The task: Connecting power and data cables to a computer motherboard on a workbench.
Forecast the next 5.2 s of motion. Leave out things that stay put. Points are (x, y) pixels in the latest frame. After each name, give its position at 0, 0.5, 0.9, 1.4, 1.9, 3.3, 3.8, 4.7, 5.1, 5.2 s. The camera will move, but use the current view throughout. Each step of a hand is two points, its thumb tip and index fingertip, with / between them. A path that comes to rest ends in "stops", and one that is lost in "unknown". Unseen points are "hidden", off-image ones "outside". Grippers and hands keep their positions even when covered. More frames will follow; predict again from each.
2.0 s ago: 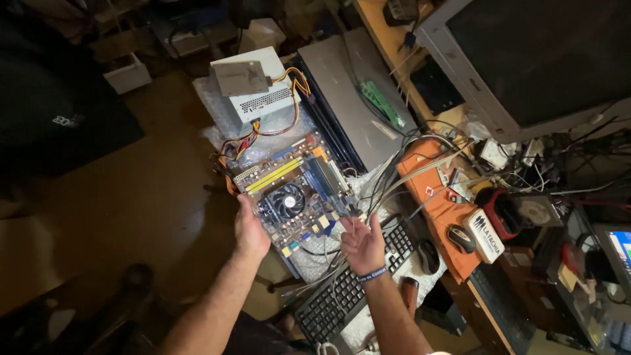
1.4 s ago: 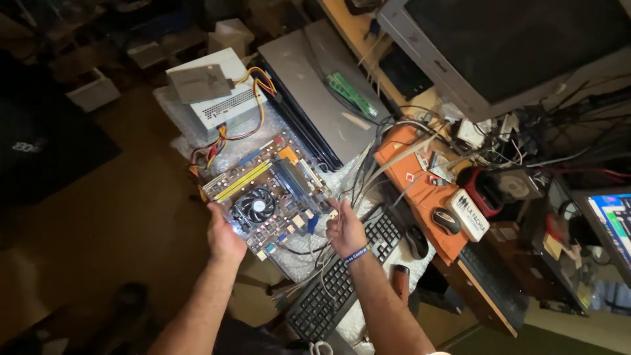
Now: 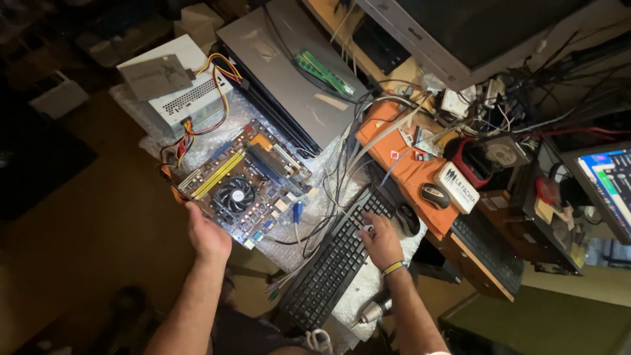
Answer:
computer motherboard with fan: (245, 185) (244, 183) (244, 183) (244, 183) (244, 183) (250, 182) (260, 183) (262, 183) (267, 183) (271, 184)
VGA cable with blue plug: (297, 211) (297, 211) (297, 211) (297, 212) (306, 215) (313, 205) (314, 199) (316, 213) stops
left hand: (190, 200)/(198, 194) (185, 250)/(204, 242) (265, 299)/(268, 292) (240, 275)/(239, 266) (219, 264)/(219, 255) (253, 148)/(233, 141) (272, 158)/(240, 144) (278, 169)/(253, 140) (294, 179)/(278, 141) (297, 174)/(287, 143)
right hand: (359, 232)/(364, 213) (391, 215)/(390, 206) (358, 244)/(361, 225) (292, 228)/(306, 220) (306, 231)/(311, 227) (311, 212)/(311, 209) (314, 203)/(311, 202) (316, 221)/(319, 212) (318, 216)/(322, 206) (318, 215)/(322, 205)

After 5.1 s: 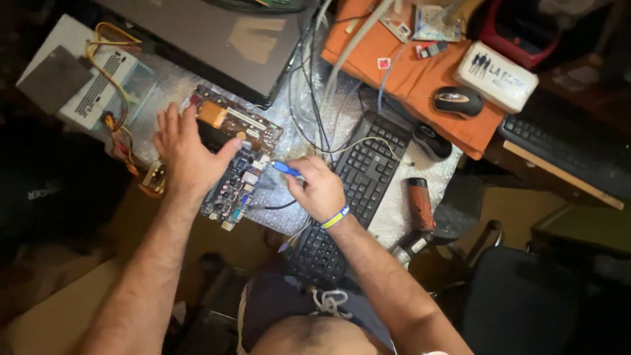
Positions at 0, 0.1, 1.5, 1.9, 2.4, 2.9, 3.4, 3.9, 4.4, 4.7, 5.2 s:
VGA cable with blue plug: (286, 170) (285, 168) (274, 164) (289, 163) (276, 165) (273, 163) (270, 162) (270, 162) (278, 167) stops
left hand: (237, 144)/(196, 107) (235, 139)/(203, 106) (259, 161)/(256, 151) (259, 160)/(256, 151) (259, 164)/(255, 153) (259, 163)/(255, 152) (256, 159)/(255, 157) (255, 159)/(255, 157) (292, 237)/(283, 216) (307, 241)/(298, 220) (300, 235)/(297, 221)
right hand: (285, 177)/(286, 165) (285, 177)/(286, 164) (279, 176)/(279, 161) (292, 173)/(298, 157) (281, 176)/(281, 162) (283, 170)/(278, 164) (275, 174)/(277, 161) (273, 173)/(276, 160) (336, 204)/(333, 195) (310, 232)/(318, 206) (315, 231)/(326, 243)

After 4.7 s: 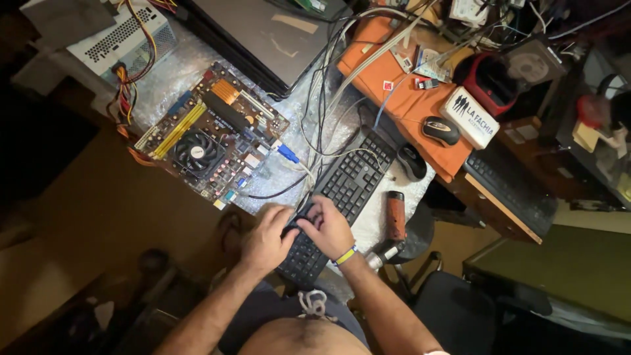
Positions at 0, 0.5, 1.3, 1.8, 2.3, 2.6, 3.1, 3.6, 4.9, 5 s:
left hand: (297, 232)/(293, 209) (293, 224)/(293, 210) (275, 235)/(271, 225) (241, 243)/(238, 232) (167, 208)/(154, 195) (151, 194)/(142, 180) (170, 159)/(160, 147) (167, 121)/(170, 111) (216, 205)/(220, 200) (244, 241)/(246, 234)
right hand: (301, 223)/(312, 201) (316, 218)/(322, 232) (332, 185)/(330, 180) (288, 201)/(293, 175) (280, 190)/(275, 179) (272, 185)/(271, 178) (269, 179)/(270, 173) (266, 180)/(270, 176) (284, 226)/(278, 213) (292, 230)/(285, 222)

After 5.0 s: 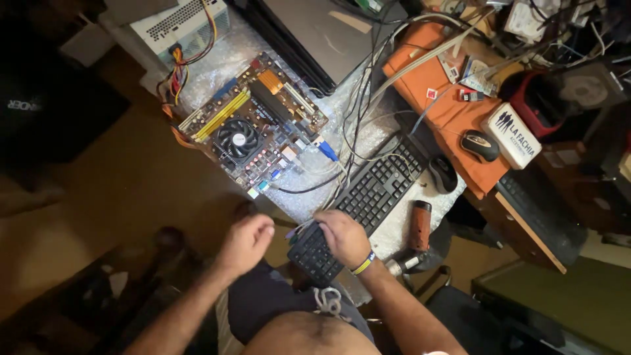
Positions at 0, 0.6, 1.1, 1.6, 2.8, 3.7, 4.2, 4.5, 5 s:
cable with purple PS/2 plug: (292, 234) (278, 227) (268, 209) (268, 206) (262, 196) stops
cable with green PS/2 plug: (294, 240) (277, 233) (263, 215) (262, 215) hidden hidden hidden hidden hidden
left hand: (271, 230)/(273, 223) (283, 232)/(280, 221) (264, 223)/(260, 212) (258, 222)/(256, 212) (251, 182)/(247, 190) stops
right hand: (320, 225)/(313, 217) (280, 238)/(278, 220) (271, 214)/(269, 205) (267, 212)/(269, 205) (266, 201)/(267, 206) (264, 204)/(265, 204) (271, 200)/(262, 206) (269, 200)/(263, 210) (265, 201)/(265, 211)

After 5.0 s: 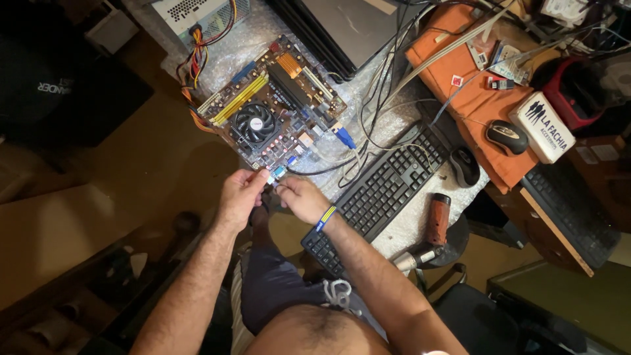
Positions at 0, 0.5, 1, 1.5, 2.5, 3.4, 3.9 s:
left hand: (265, 172)/(262, 180) (266, 173)/(263, 180) (268, 173)/(263, 181) (256, 185)/(262, 172) (258, 205)/(256, 191) (296, 215)/(291, 204) (279, 203)/(277, 197)
right hand: (279, 189)/(278, 198) (280, 188)/(276, 197) (277, 189)/(274, 198) (272, 195)/(282, 191) (290, 198)/(294, 182) (294, 213)/(290, 201) (285, 206)/(287, 194)

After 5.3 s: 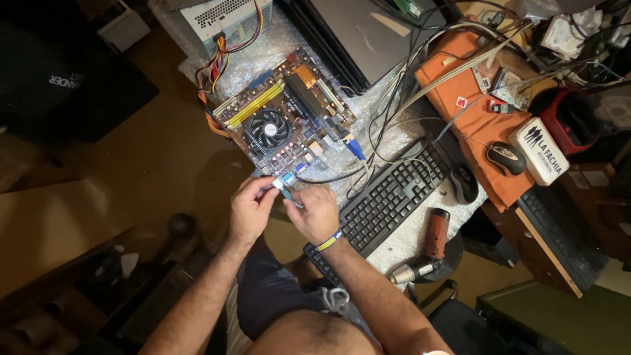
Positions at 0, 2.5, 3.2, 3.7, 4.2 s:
computer motherboard with fan: (284, 118) (296, 123) stops
small black USB drive: (501, 106) (501, 106) (521, 110) (345, 224) (315, 181)
left hand: (277, 189)/(275, 177) (263, 244)/(260, 228) (266, 259)/(263, 243) (254, 225)/(254, 210) (241, 195)/(245, 179)
right hand: (286, 201)/(293, 199) (506, 144)/(515, 120) (516, 122)/(530, 113) (354, 233)/(348, 219) (315, 189)/(319, 186)

